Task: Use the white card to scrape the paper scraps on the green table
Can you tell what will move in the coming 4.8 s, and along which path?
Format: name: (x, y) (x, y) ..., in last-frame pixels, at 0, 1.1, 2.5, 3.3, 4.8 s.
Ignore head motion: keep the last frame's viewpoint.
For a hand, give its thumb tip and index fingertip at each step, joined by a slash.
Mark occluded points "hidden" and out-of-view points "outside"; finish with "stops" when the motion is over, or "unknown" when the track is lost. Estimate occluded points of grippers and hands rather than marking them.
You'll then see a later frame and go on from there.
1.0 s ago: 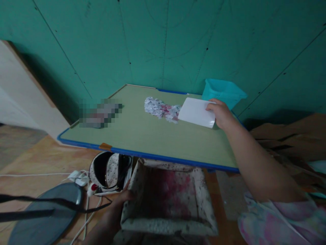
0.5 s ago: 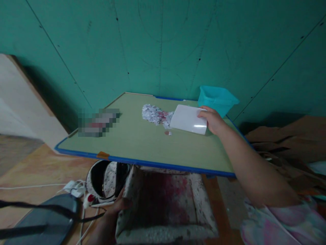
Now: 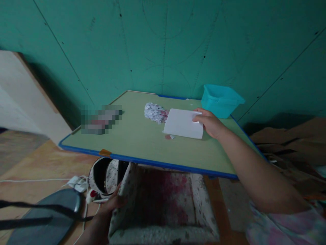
white card: (184, 123) (180, 131) (182, 134) (183, 143) (187, 113)
right hand: (193, 120)/(192, 115) (191, 127)/(187, 119) (192, 130)/(187, 122) (191, 136)/(185, 129) (196, 115)/(196, 110)

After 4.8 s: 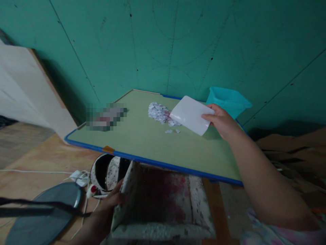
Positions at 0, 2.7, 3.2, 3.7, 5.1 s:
white card: (192, 115) (195, 121) (195, 121) (195, 123) (199, 134)
pile of paper scraps: (163, 114) (163, 114) (164, 114) (164, 114) (171, 114)
right hand: (201, 117)/(201, 112) (206, 117)/(204, 114) (206, 117)/(204, 115) (205, 117)/(203, 116) (206, 125)/(202, 123)

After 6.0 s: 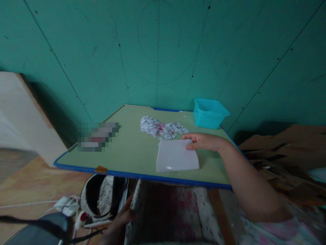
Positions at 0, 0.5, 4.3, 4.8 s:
white card: (177, 155) (175, 160) (174, 157) (173, 161)
right hand: (187, 149)/(182, 145) (186, 156)/(181, 149) (183, 152)/(181, 147) (184, 158)/(180, 152)

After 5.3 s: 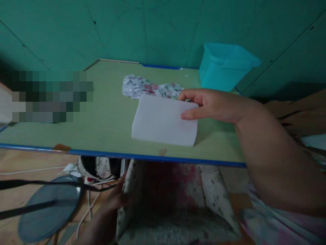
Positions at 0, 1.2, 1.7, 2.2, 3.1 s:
white card: (166, 120) (166, 134) (164, 119) (168, 116) (158, 138)
stained floral fabric basket: (174, 201) (176, 204) (175, 202) (161, 198) (164, 192)
left hand: (132, 197)/(134, 170) (130, 202)/(134, 171) (127, 202)/(133, 170) (117, 200)/(115, 180) (117, 197)/(119, 170)
right hand: (184, 119)/(178, 112) (182, 128)/(179, 122) (182, 114)/(177, 107) (180, 108)/(178, 105) (173, 129)/(171, 125)

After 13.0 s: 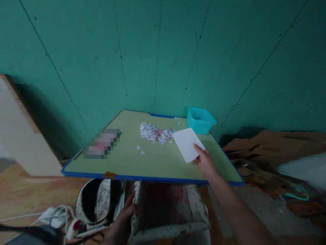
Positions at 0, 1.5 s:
white card: (188, 144) (187, 133)
stained floral fabric basket: (169, 212) (167, 201)
right hand: (195, 146)/(194, 144) (193, 129)/(192, 128)

